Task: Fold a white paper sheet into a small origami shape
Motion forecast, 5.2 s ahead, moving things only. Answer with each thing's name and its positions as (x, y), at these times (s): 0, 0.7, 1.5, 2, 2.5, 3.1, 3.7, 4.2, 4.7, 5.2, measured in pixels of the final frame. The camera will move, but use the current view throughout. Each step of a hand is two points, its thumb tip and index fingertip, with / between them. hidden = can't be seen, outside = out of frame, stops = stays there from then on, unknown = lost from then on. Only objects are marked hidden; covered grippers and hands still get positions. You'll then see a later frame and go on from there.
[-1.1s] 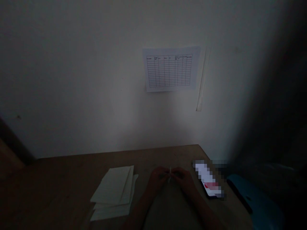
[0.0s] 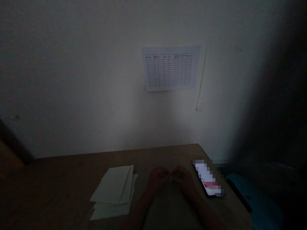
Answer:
small white folded origami paper: (170, 178) (170, 182) (170, 185) (171, 184) (171, 184) (173, 177) (172, 176) (171, 177) (172, 180) (173, 180)
right hand: (173, 176)/(172, 174) (173, 176)/(173, 176) (173, 178)/(173, 178) (173, 177)/(171, 177) (172, 177)/(172, 178) (177, 172)/(175, 170) (175, 174)/(172, 173) (173, 174)/(173, 167) (172, 173)/(173, 173) (172, 173)/(173, 174)

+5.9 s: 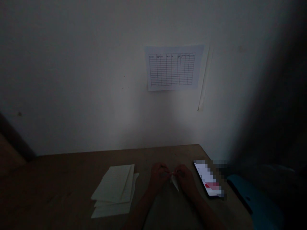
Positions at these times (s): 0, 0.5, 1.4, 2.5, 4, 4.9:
small white folded origami paper: (174, 180) (172, 180) (173, 179) (171, 180) (168, 170) (173, 174)
left hand: (170, 173)/(170, 174) (170, 172)/(169, 173) (168, 171)/(168, 171) (168, 172)/(169, 172) (163, 168)/(163, 168) (163, 168)/(164, 167)

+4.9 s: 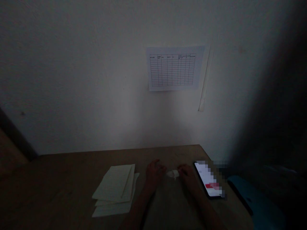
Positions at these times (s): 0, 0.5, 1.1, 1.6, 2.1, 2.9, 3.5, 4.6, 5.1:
left hand: (164, 168)/(164, 167) (166, 173)/(166, 173) (168, 176)/(167, 174) (168, 176)/(167, 176) (167, 175)/(166, 175) (166, 174)/(165, 174) stops

